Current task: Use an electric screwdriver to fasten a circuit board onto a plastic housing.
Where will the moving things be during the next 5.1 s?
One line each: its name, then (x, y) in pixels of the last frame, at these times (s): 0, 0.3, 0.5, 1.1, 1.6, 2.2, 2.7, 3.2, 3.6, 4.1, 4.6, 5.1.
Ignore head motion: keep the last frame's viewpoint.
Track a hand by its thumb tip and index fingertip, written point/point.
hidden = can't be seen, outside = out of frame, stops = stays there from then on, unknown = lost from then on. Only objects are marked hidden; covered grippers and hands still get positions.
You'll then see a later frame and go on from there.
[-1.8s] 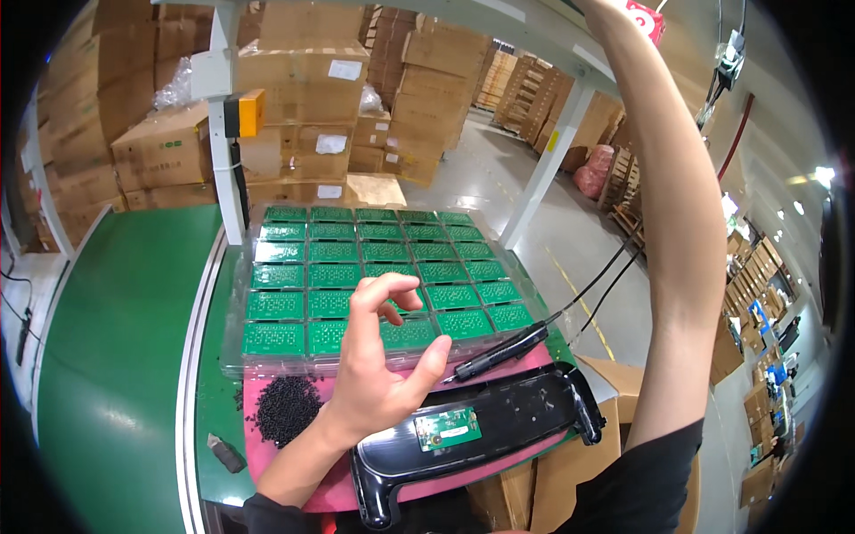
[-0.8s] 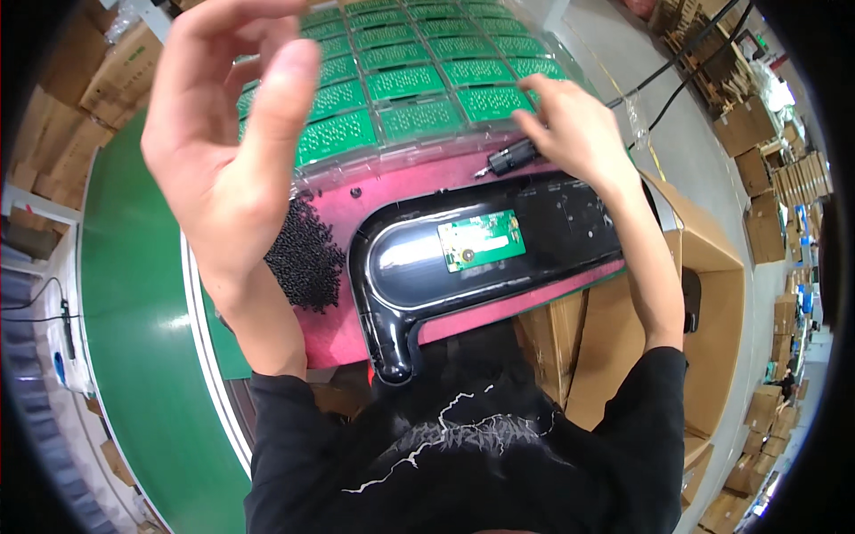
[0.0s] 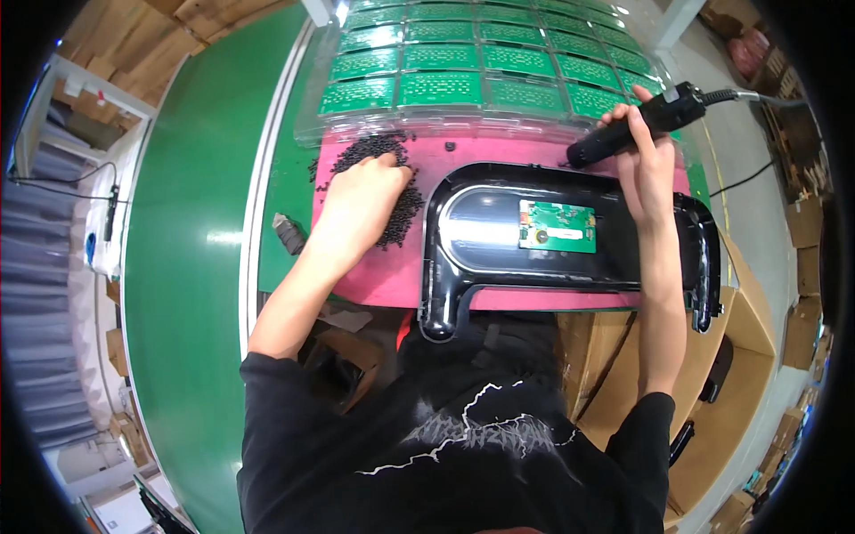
black electric screwdriver: (636, 125) (678, 147) (695, 187) (698, 259) (682, 248) (674, 227) (674, 214) (665, 198) (666, 232) (672, 263) (629, 206) (597, 176)
left hand: (385, 196)/(400, 176) (389, 174)/(395, 163) (521, 168)/(524, 155) (561, 222)/(564, 215) (543, 228)/(556, 211) (543, 219)/(550, 209) (537, 218)/(535, 212) (530, 227)/(533, 220) (534, 218)/(538, 214) (547, 215)/(552, 222) (522, 150)/(510, 182) (527, 156)/(530, 149)
right hand: (632, 109)/(629, 89) (717, 126)/(696, 104) (763, 177)/(742, 148) (789, 309)/(780, 244) (755, 296)/(733, 230) (737, 230)/(707, 190) (688, 201)/(678, 174) (654, 181)/(650, 168) (708, 246)/(684, 201) (746, 315)/(727, 240) (643, 205)/(629, 168) (573, 177)/(569, 158)

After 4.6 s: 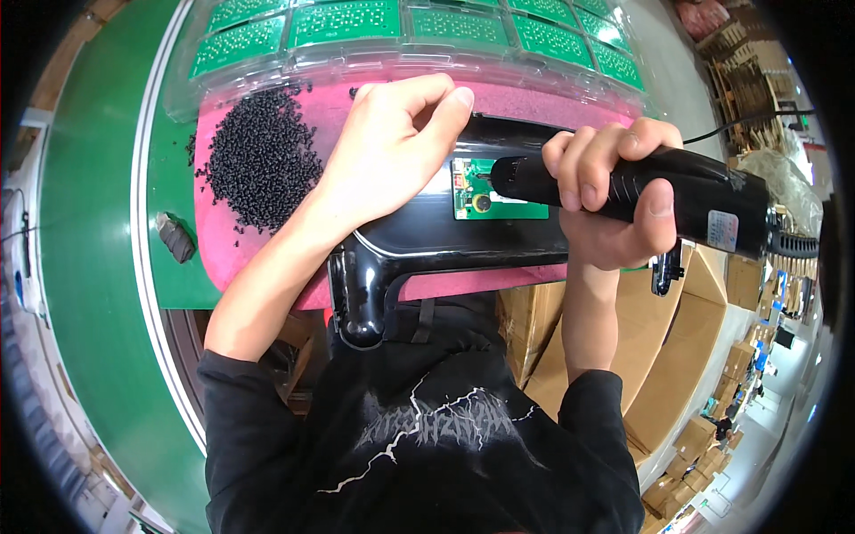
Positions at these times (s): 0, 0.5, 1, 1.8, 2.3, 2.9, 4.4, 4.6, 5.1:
black electric screwdriver: (631, 190) (606, 152) (662, 205) (653, 240) (601, 232) (632, 236) (658, 174) (634, 119) (613, 108)
black plastic housing: (508, 203) (508, 203) (508, 203) (508, 203) (508, 203) (508, 203) (508, 203) (518, 212) outside
green circuit board: (500, 190) (500, 190) (500, 190) (500, 190) (500, 190) (500, 190) (500, 190) (499, 197) (171, 91)
left hand: (465, 96)/(447, 139) (471, 104)/(474, 94) (479, 171)/(479, 157) (485, 158)/(484, 149) (486, 151)/(480, 137) (477, 191)/(471, 175) (456, 131)/(471, 83) (421, 139)/(426, 113) (71, 188)/(66, 156)
right hand: (658, 197)/(635, 139) (563, 149)/(547, 114) (767, 301)/(736, 185) (724, 305)/(679, 203) (574, 282)/(562, 205) (667, 294)/(632, 194) (702, 147)/(670, 136) (684, 130)/(670, 125) (752, 285)/(762, 307)

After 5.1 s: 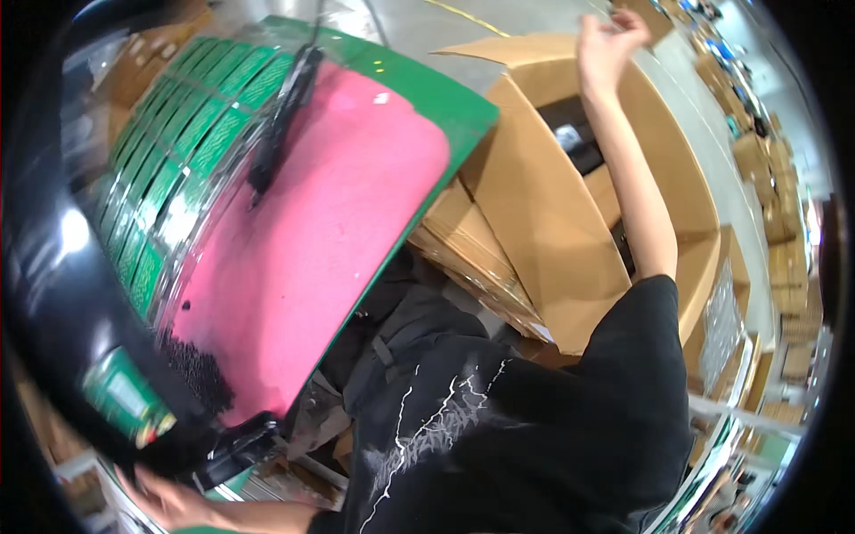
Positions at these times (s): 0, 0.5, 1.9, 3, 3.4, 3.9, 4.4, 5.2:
black plastic housing: (87, 307) (166, 500) (182, 522) stops
black plastic housing: hidden hidden (337, 252) (309, 271) stops
green circuit board: (128, 396) hidden (186, 526) stops
left hand: (136, 463)/(122, 453) (195, 529)/(188, 525) (230, 304)/(222, 288) (261, 341)/(225, 291) (277, 352)/(252, 297) (275, 337)/(245, 292) (274, 332)/(244, 290) (200, 341)/(194, 331)
right hand: (590, 18)/(625, 18) (543, 122)/(541, 127) (213, 203)/(195, 185) (293, 235)/(282, 232) (337, 292)/(297, 247) (318, 265)/(282, 232) (320, 260)/(283, 229) (288, 61)/(303, 28)

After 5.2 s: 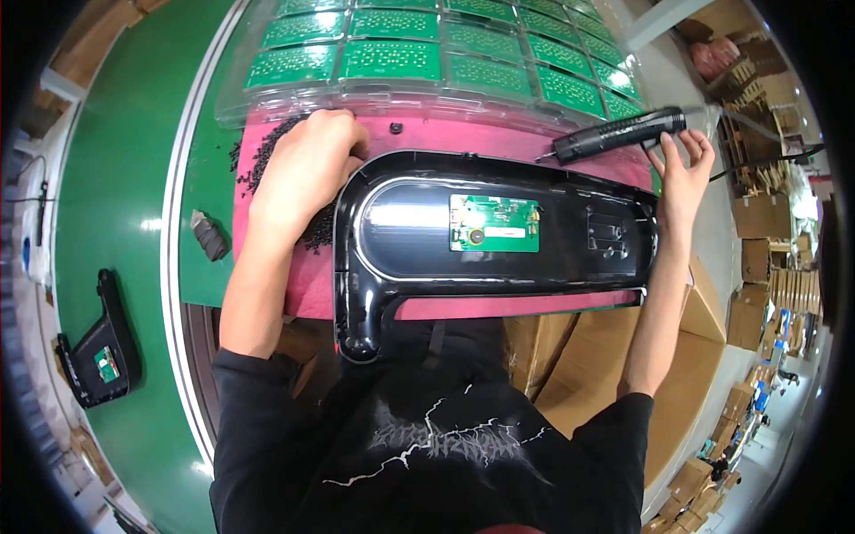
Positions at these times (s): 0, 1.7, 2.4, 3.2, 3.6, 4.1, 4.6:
black electric screwdriver: (619, 135) (658, 212) (673, 178) (681, 188) (660, 189) (655, 175) (653, 170)
left hand: (350, 163)/(355, 147) (476, 211)/(504, 178) (480, 202)/(513, 172) (484, 162)/(482, 157) (492, 224)/(487, 211) stops
right hand: (664, 133)/(684, 128) (767, 303)/(739, 176) (769, 275)/(735, 139) (750, 259)/(709, 164) (701, 191)/(655, 149) (678, 175)/(644, 135) (667, 170)/(629, 133)

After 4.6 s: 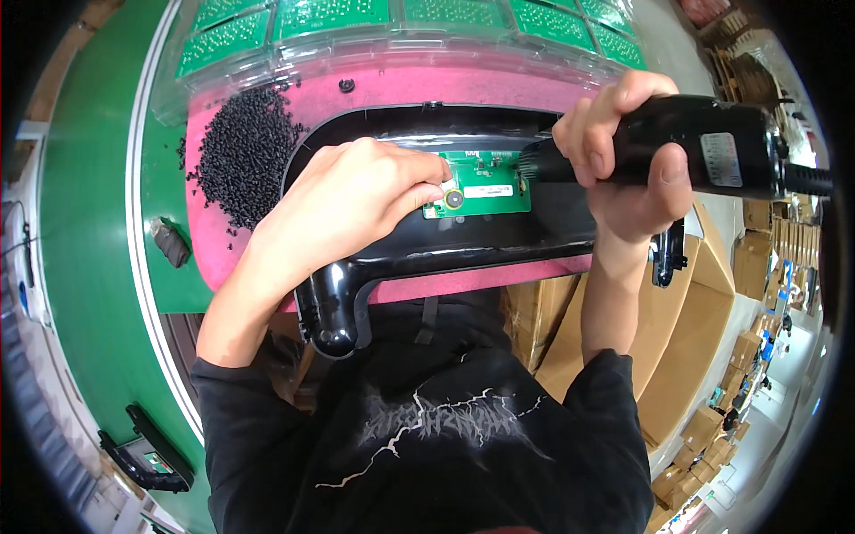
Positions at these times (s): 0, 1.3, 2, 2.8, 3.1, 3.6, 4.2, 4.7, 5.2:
black electric screwdriver: (652, 147) (606, 161) (628, 218) (629, 327) (629, 332) (595, 256) (587, 290) (628, 311) (666, 256)
left hand: (438, 195)/(435, 180) (406, 126)/(398, 121) (428, 177)/(427, 162) (440, 229)/(456, 202) (433, 224)/(457, 196) (421, 175)/(426, 154) (421, 204)/(412, 181) (430, 234)/(430, 207) (367, 163)/(369, 138)
right hand: (674, 155)/(618, 83) (678, 183)/(566, 85) (771, 364)/(739, 187) (694, 482)/(740, 369) (689, 486)/(733, 380) (672, 370)/(591, 206) (657, 444)/(614, 274) (711, 458)/(737, 354) (708, 323)/(662, 207)

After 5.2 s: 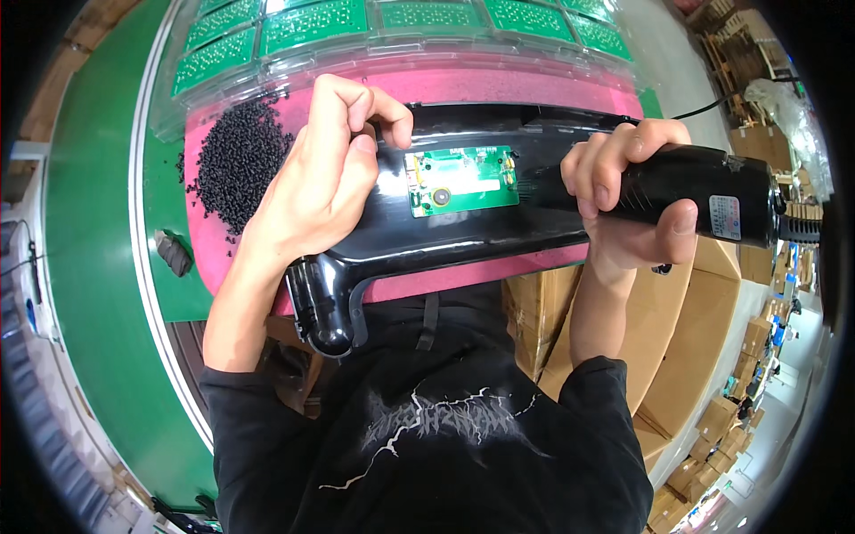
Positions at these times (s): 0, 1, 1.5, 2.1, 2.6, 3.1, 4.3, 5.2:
black electric screwdriver: (651, 187) (590, 68) stops
black plastic housing: (474, 194) (502, 195) (519, 209) (65, 311) (68, 333) (80, 383) stops
black plastic housing: hidden hidden hidden hidden hidden hidden (539, 198) (486, 156)
green circuit board: (462, 180) (460, 180) (411, 259) hidden hidden (88, 393) stops
left hand: (365, 144)/(365, 117) (354, 137)/(351, 112) (190, 289)/(180, 258) (90, 382)/(86, 346) (98, 268)/(87, 258) (248, 169)/(261, 150) (414, 108)/(419, 78) (351, 85)/(350, 46)
right hand: (704, 216)/(631, 136) (693, 325)/(710, 276) (592, 525)/(634, 516) (680, 499)/(743, 494) (749, 248)/(777, 256) (703, 252)/(709, 250) (613, 292)/(638, 294) outside

